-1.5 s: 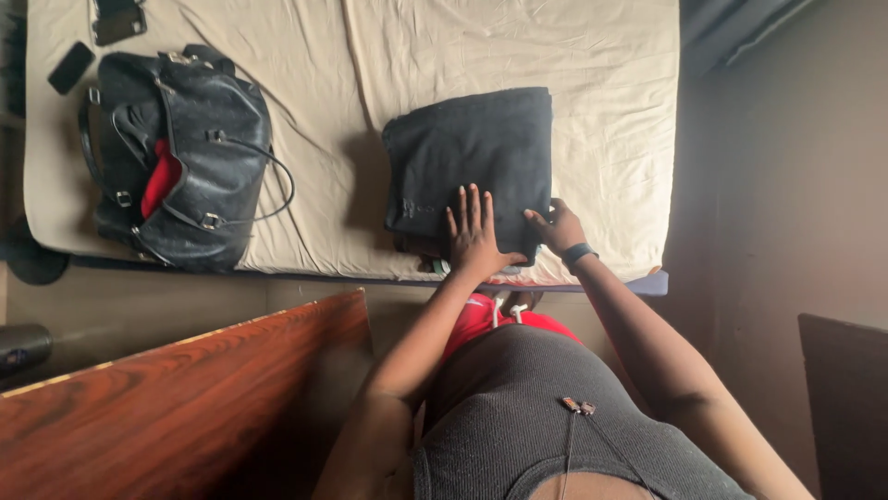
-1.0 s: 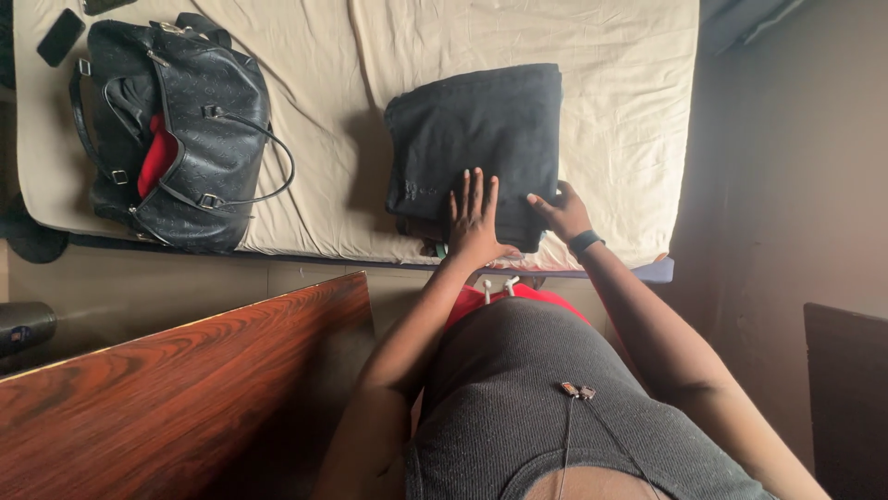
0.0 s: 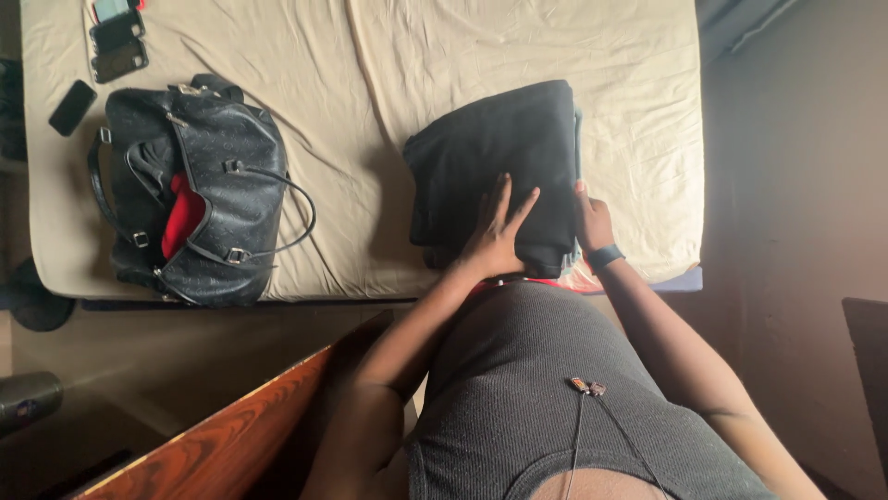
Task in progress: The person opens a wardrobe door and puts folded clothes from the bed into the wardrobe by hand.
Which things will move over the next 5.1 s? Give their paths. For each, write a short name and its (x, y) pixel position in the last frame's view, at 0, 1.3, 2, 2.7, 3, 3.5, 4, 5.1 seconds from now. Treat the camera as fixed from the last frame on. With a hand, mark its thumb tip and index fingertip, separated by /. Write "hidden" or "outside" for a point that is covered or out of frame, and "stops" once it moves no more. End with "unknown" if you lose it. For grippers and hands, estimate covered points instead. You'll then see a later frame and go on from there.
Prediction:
folded black jeans: (494, 174) (474, 144) (515, 150) (530, 167) (534, 186) (554, 189) (592, 231) (704, 338)
left hand: (533, 268)/(533, 188) (473, 201)/(459, 162) (413, 173)/(441, 145) (428, 164)/(476, 165) (407, 139)/(457, 153) (487, 170)/(506, 144) (585, 200)/(598, 180) (783, 320)/(798, 300)
right hand: (580, 184)/(568, 216) (522, 198)/(522, 174) (597, 165)/(571, 149) (597, 187)/(591, 184) (602, 202)/(599, 189) (708, 209)/(650, 185) (723, 305)/(679, 263) (797, 414)/(795, 417)

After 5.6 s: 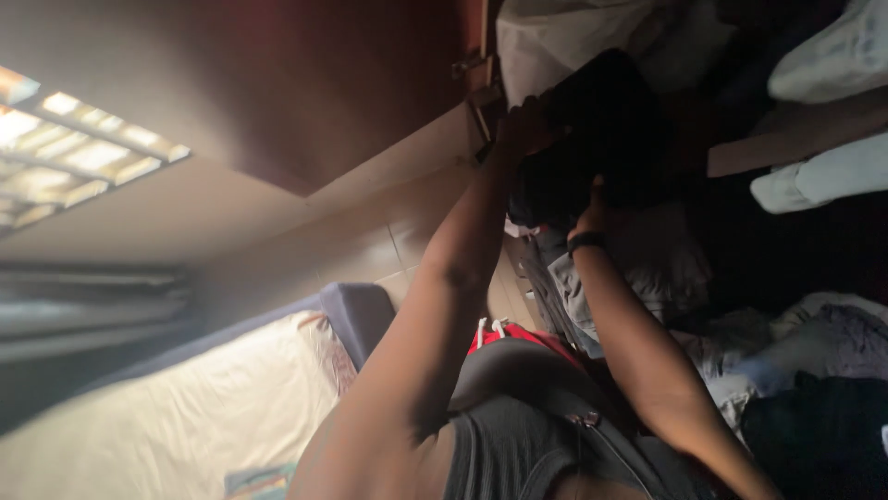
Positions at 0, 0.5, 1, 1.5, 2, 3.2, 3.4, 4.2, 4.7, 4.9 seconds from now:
folded black jeans: (586, 139) (562, 162) (534, 168) stops
folded light blue jeans: (261, 485) (261, 485) (261, 485) (261, 485) (261, 485) outside outside outside outside outside
left hand: (563, 132)/(545, 92) (552, 209)/(550, 176) (436, 351)/(412, 318) (341, 496)/(300, 483) outside outside outside outside outside outside
right hand: (599, 183)/(597, 187) (548, 228)/(582, 192) (437, 351)/(425, 324) (340, 495)/(322, 475) outside outside outside outside outside outside

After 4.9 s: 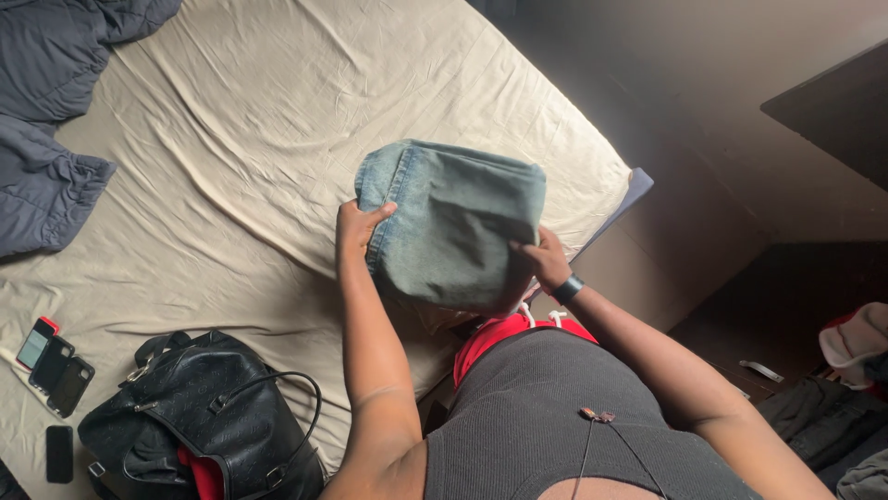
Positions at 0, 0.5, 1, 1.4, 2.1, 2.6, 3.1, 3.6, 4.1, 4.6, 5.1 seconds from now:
folded light blue jeans: (452, 226) (469, 240) (470, 233) (560, 216) (764, 313) outside (878, 371) (842, 430) stops
left hand: (394, 208)/(381, 198) (415, 241)/(407, 227) (421, 232)/(410, 194) (523, 206)/(516, 167) (763, 280)/(760, 267) outside (880, 332)/outside (752, 303)/(751, 270) (584, 259)/(577, 247) (503, 250)/(501, 241) (442, 236)/(417, 214)
right hand: (515, 246)/(510, 229) (537, 241)/(533, 229) (547, 244)/(548, 225) (646, 256)/(649, 235) (876, 364)/(886, 355) outside outside (837, 326)/(873, 313) (677, 272)/(692, 250) (541, 278)/(539, 253) (506, 300)/(494, 279)

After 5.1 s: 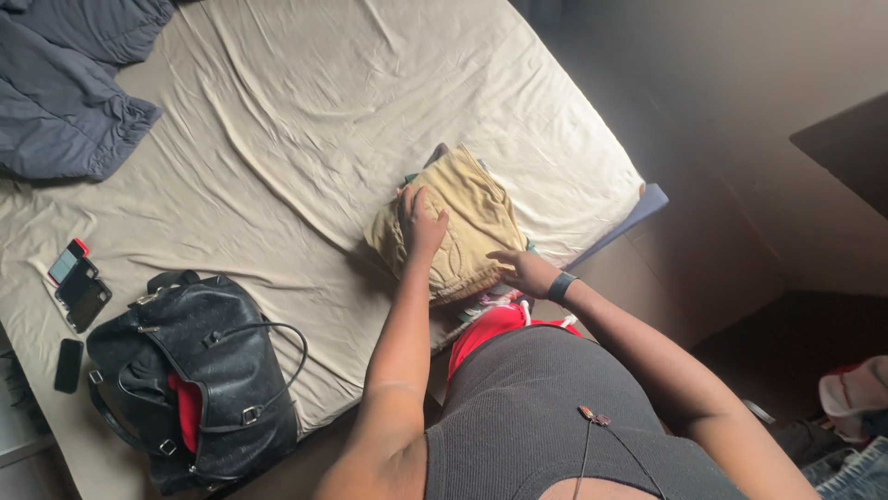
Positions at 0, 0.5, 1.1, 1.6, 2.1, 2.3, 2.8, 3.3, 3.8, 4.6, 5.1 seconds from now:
folded khaki pants: (447, 226) (458, 242) (468, 247) (518, 223) (541, 241) (541, 240) (617, 252) (682, 245) (820, 281) outside outside
left hand: (445, 212)/(423, 187) (435, 212)/(415, 189) (448, 235)/(440, 220) (528, 266)/(514, 222) (489, 190)/(474, 161) (494, 210)/(507, 203) (558, 218)/(575, 218) (645, 227)/(648, 200) (814, 254)/(809, 217) outside (862, 318)/outside
right hand: (500, 278)/(491, 257) (501, 284)/(496, 260) (497, 278)/(494, 251) (524, 248)/(518, 218) (569, 238)/(568, 202) (592, 246)/(583, 207) (710, 266)/(688, 224) (763, 295)/(782, 258) outside outside (858, 307)/outside

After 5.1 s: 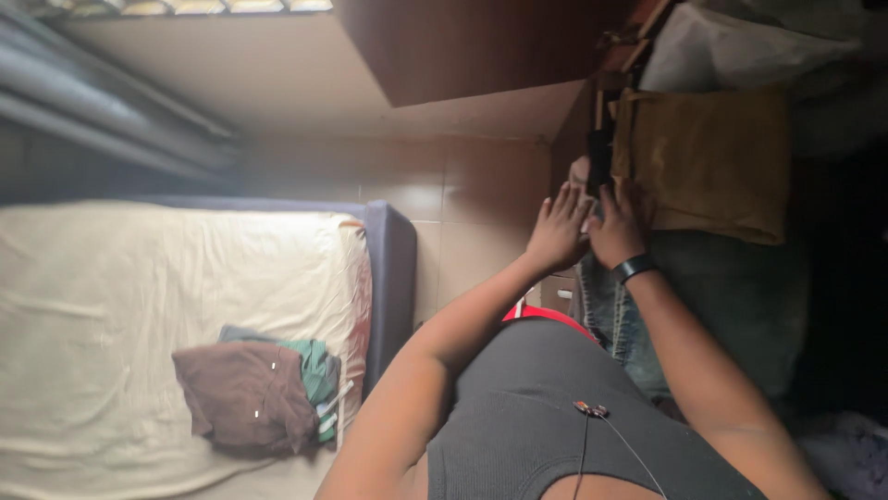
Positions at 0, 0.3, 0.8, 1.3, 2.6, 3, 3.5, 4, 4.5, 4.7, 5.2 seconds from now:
folded brown drawstring shorts: (244, 397) (244, 397) (244, 397) (244, 397) (210, 455) (225, 449) (301, 431) (411, 361) (548, 262) (600, 217) (734, 86)
left hand: (592, 231)/(588, 196) (456, 293)/(438, 266) (354, 377)/(334, 364) (328, 412)/(285, 402) (185, 477)/(178, 456) outside (235, 454)/(262, 418) (363, 366)/(378, 333) (492, 265)/(497, 248) (536, 215)/(543, 204) (668, 77)/(668, 84)
right hand: (590, 218)/(602, 185) (489, 286)/(487, 260) (379, 382)/(371, 361) (342, 406)/(338, 390) (334, 409)/(333, 396) (320, 380)/(305, 380) (379, 364)/(347, 357) (468, 345)/(467, 299) (606, 246)/(610, 213) (665, 206)/(666, 176) (775, 98)/(808, 64)

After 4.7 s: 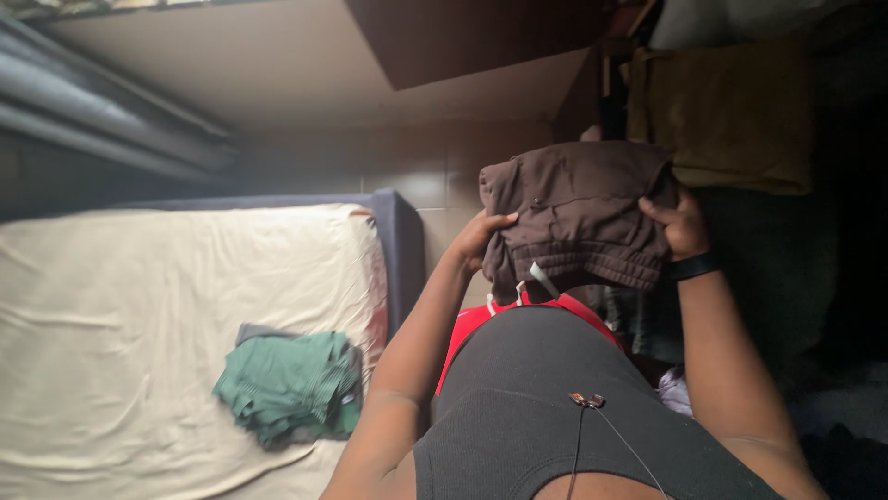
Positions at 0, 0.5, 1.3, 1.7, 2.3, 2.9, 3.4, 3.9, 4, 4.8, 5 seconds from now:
folded brown drawstring shorts: (579, 215) (706, 78) (673, 98) (680, 103) (654, 172) hidden hidden hidden hidden hidden hidden
green ribbed garment: (287, 385) (287, 385) (287, 385) (287, 385) (287, 385) (287, 385) (344, 353) (349, 366) (348, 373) (364, 378) (369, 359)
left hand: (514, 215)/(520, 204) (640, 70)/(640, 78) (656, 174)/(663, 129) (640, 174)/(652, 135) (443, 292)/(417, 265) (352, 397)/(320, 392) (281, 390)/(230, 391) (279, 413)/(257, 410) (282, 423)/(257, 412) (254, 487)/(247, 431) (274, 446)/(272, 400)
right hand: (643, 202)/(643, 171) (746, 89)/(776, 55) (661, 147)/(697, 93) (670, 147)/(700, 110) (475, 294)/(463, 270) (384, 372)/(381, 357) (342, 380)/(360, 342) (341, 397)/(336, 357) (336, 406)/(328, 360) (361, 374)/(344, 377) (374, 370)/(347, 371)

